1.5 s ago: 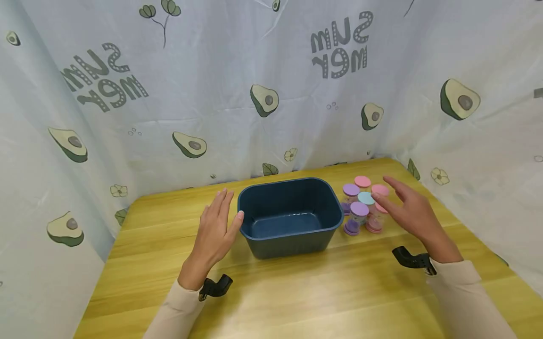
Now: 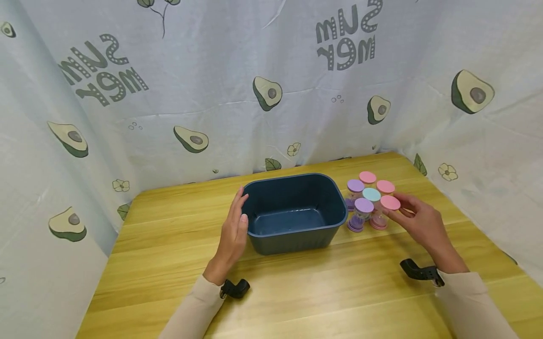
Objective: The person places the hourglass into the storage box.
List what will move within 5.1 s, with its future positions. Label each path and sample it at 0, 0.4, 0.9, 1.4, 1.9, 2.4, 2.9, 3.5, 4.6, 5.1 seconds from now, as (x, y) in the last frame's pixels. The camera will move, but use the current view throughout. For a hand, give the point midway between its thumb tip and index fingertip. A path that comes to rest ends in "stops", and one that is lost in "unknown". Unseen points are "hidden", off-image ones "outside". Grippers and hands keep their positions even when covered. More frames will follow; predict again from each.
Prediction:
pink hourglass: (384, 213) (384, 213) (384, 214) (390, 210) (396, 205) (399, 196) (386, 185) (365, 178) (316, 180) (298, 188)
right hand: (401, 204) (400, 206) (402, 205) (408, 202) (414, 197) (419, 187) (403, 177) (381, 167) (328, 168) (308, 177)

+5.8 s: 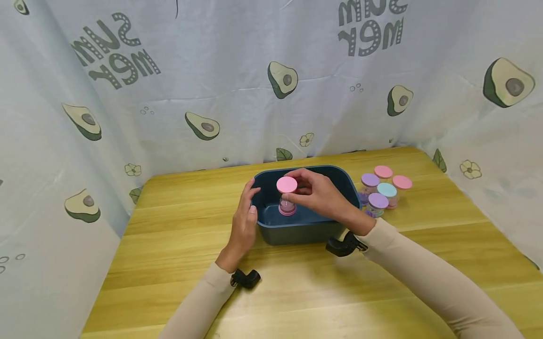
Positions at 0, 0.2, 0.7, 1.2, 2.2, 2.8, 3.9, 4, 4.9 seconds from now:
pink hourglass: (287, 197) (283, 198) (279, 201) (278, 206) (278, 214) (279, 217) stops
right hand: (294, 189) (291, 190) (285, 193) (284, 199) (284, 211) (286, 215) (285, 216) (284, 214) (299, 196)

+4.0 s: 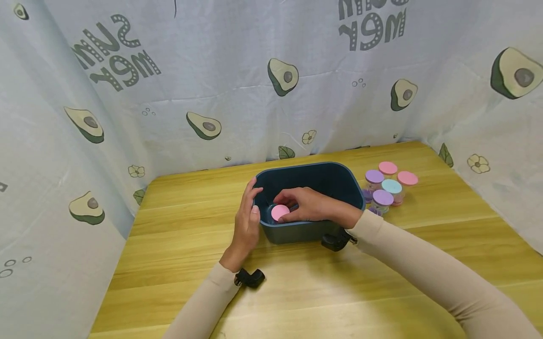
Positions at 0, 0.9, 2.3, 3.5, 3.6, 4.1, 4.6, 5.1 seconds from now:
right hand: (287, 213) (301, 195) (361, 201) (403, 195) (404, 195) (405, 198) (406, 200) (400, 203)

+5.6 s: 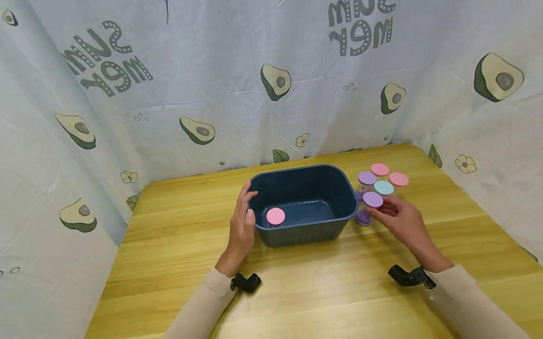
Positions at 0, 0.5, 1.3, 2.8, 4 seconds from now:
purple hourglass: (367, 210) (367, 210) (369, 211) (376, 197) (370, 182)
right hand: (383, 205) (380, 204) (381, 204) (390, 189) (383, 174)

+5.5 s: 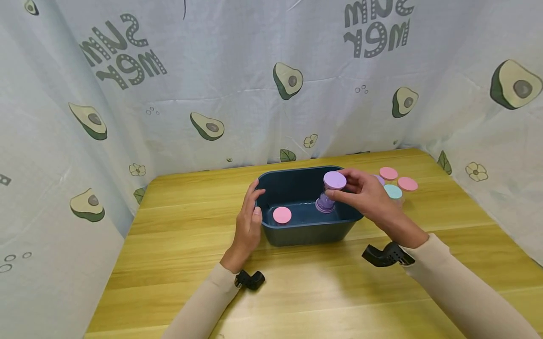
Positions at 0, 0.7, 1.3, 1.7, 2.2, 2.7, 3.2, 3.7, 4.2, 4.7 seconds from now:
purple hourglass: (330, 192) (319, 201) (312, 205) (310, 209) (309, 212) (309, 213) (311, 216) stops
right hand: (340, 185) (328, 193) (321, 199) (318, 203) (318, 207) (317, 210) (319, 214) (321, 217) (320, 217) (317, 212)

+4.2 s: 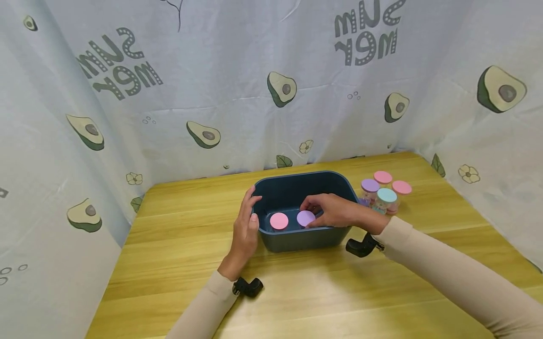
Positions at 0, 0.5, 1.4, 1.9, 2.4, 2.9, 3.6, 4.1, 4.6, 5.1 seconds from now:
right hand: (315, 221) (313, 216) (325, 200) (338, 196) (352, 193) (364, 188) (386, 191) (402, 194) (406, 196) (405, 199)

